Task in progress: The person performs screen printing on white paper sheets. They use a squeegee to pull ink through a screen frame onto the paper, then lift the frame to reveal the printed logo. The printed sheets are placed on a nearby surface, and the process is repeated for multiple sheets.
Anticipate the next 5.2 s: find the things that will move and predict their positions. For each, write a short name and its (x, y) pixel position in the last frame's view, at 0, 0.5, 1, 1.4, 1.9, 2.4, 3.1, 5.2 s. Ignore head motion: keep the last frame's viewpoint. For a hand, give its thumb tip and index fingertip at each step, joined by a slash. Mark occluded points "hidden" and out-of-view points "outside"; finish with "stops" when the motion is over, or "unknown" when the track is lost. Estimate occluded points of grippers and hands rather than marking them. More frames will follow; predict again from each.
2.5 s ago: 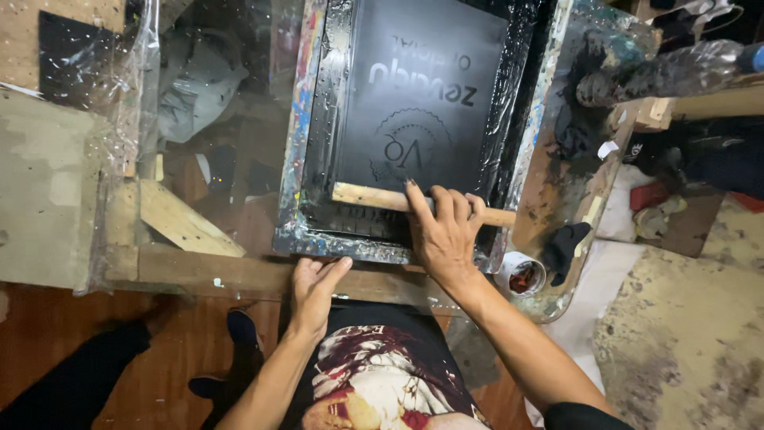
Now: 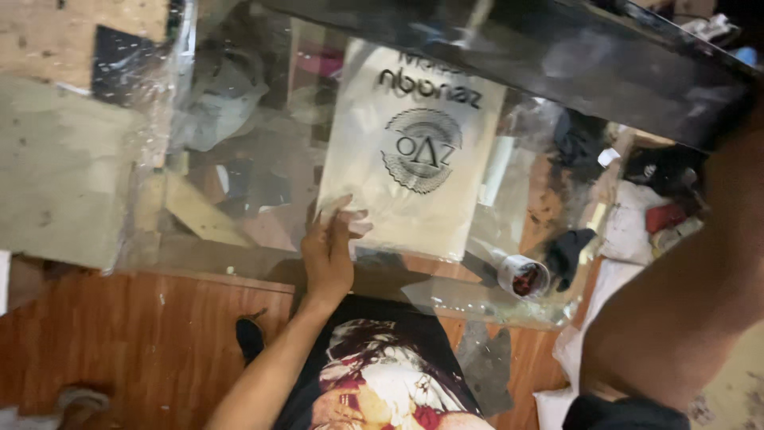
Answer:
paint-stained screen printing frame: hidden hidden (446, 94) (433, 103) (429, 116) (428, 120) (428, 110) (544, 66)
wooden squeegee: hidden hidden (559, 167) (478, 125) (457, 24) (430, 211) (433, 143) hidden
clear plastic logo sheet: (412, 149) (144, 151) (82, 133) (82, 133) (82, 133) (82, 133) (82, 133) hidden
left hand: (342, 225)/(352, 204) outside (95, 264)/(44, 257) (356, 283)/(330, 284) (355, 272)/(331, 277) (352, 271)/(341, 258) (360, 255)/(344, 246) (351, 221)/(356, 216)

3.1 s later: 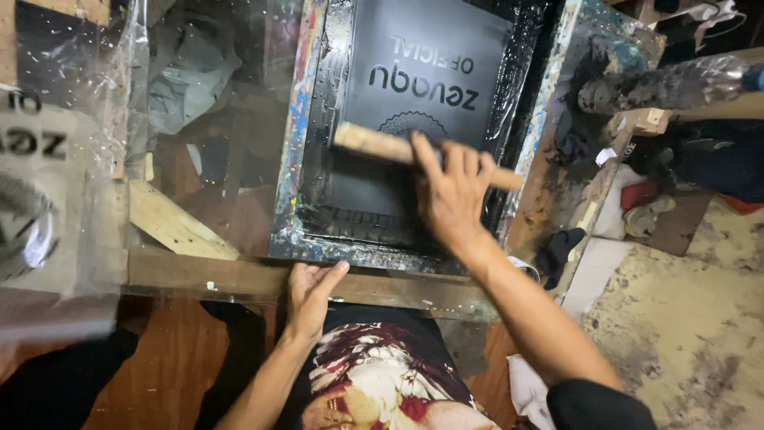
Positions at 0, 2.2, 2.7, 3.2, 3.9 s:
paint-stained screen printing frame: (420, 113) (556, 85) (558, 112) (502, 150) (430, 116)
wooden squeegee: (427, 159) hidden hidden (748, 164) (481, 70)
clear plastic logo sheet: hidden (415, 169) (309, 193) (71, 189) (71, 189)
left hand: (348, 273)/(330, 260) (340, 257)/(345, 247) (132, 236)/(121, 219) outside (347, 306)/(323, 303)
right hand: (424, 182)/(417, 145) outside outside (752, 203)/outside (483, 98)/(482, 62)

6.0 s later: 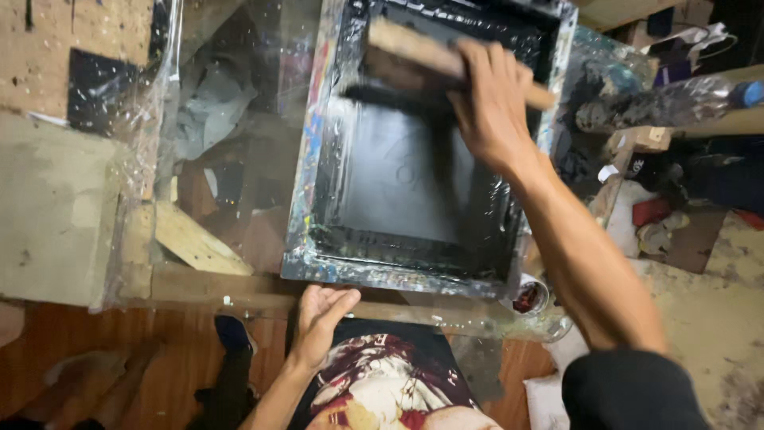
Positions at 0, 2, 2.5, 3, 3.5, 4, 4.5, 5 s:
paint-stained screen printing frame: (430, 137) hidden (495, 172) (435, 145) (429, 146) (422, 141) (426, 138) (423, 135)
wooden squeegee: (460, 69) hidden (729, 182) (500, 210) (465, 49) (432, 242) (428, 227) (463, 40)
clear plastic logo sheet: hidden (274, 181) (95, 171) (98, 177) stops
left hand: (354, 300)/(336, 305) (149, 263)/(145, 234) (23, 332)/(15, 320) (368, 323)/(346, 320) (365, 309)/(340, 312) (358, 297)/(347, 281) (361, 292)/(350, 280) (362, 287)/(352, 290)

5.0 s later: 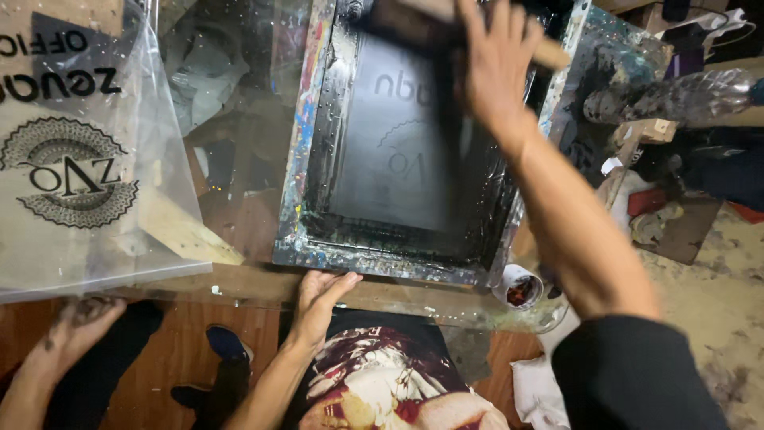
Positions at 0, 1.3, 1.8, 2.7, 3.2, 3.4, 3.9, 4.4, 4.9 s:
paint-stained screen printing frame: (424, 125) (543, 80) (556, 96) (514, 184) (439, 152) (431, 150) (434, 128) (429, 123) (427, 134)
wooden squeegee: (472, 24) hidden hidden (697, 214) (483, 271) (448, 277) (461, 208) outside (438, 211)
clear plastic logo sheet: hidden (422, 178) (424, 184) (56, 155) (43, 222) hidden hidden hidden hidden
left hand: (355, 283)/(344, 285) (327, 258)/(323, 253) (347, 267)/(346, 249) outside (346, 344)/(322, 328) (339, 321)/(318, 311) (345, 312)/(332, 292) (342, 303)/(325, 295) (337, 296)/(322, 285)
right hand: (455, 71)/(461, 9) outside outside (728, 299)/outside (492, 297)/(498, 257) (446, 282)/(438, 255) (462, 224)/(461, 196) (486, 12)/outside (432, 219)/(424, 205)

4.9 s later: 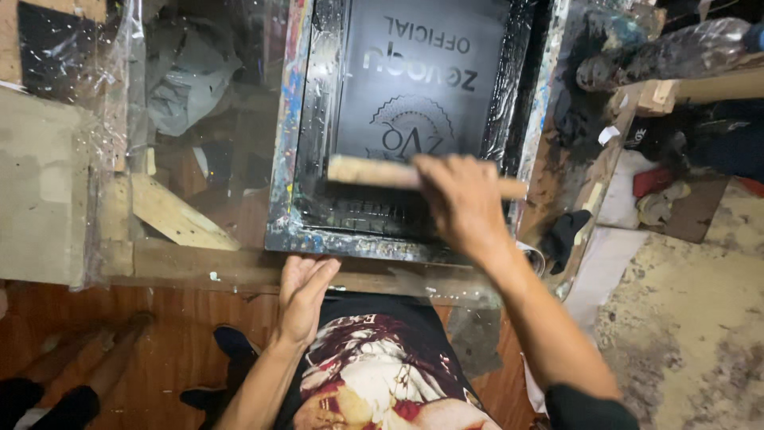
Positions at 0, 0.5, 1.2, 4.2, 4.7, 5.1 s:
wooden squeegee: (427, 179) (416, 209) (445, 4) hidden (473, 198) outside
clear plastic logo sheet: hidden hidden hidden outside (20, 170) (20, 170)
left hand: (333, 275)/(318, 266) (335, 263)/(321, 249) (327, 260)/(311, 266) outside (350, 304)/(328, 278) (344, 281)/(318, 287)
right hand: (422, 188)/(413, 174) (410, 225)/(408, 192) (441, 50)/outside unknown

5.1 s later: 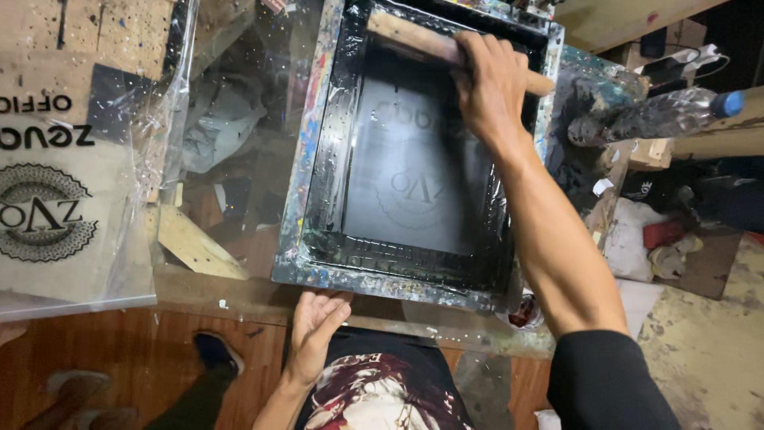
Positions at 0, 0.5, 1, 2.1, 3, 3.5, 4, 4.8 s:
paint-stained screen printing frame: (420, 149) (419, 151) (424, 152) (428, 148) hidden hidden hidden (445, 148)
wooden squeegee: (460, 55) (429, 215) (421, 243) (446, 248) hidden hidden hidden (519, 246)
clear plastic logo sheet: hidden hidden hidden hidden (404, 207) (405, 208) (218, 200) (129, 195)
left hand: (346, 314)/(321, 319) (341, 308)/(333, 293) (340, 300)/(331, 287) (351, 337)/(336, 314) (324, 263)/(320, 258) (337, 265)/(353, 266) (93, 268)/(109, 244) (357, 336)/(329, 277)
right hand: (458, 84)/(458, 52) (429, 228)/(425, 215) (417, 257)/(414, 228) (477, 254)/(469, 227) unknown

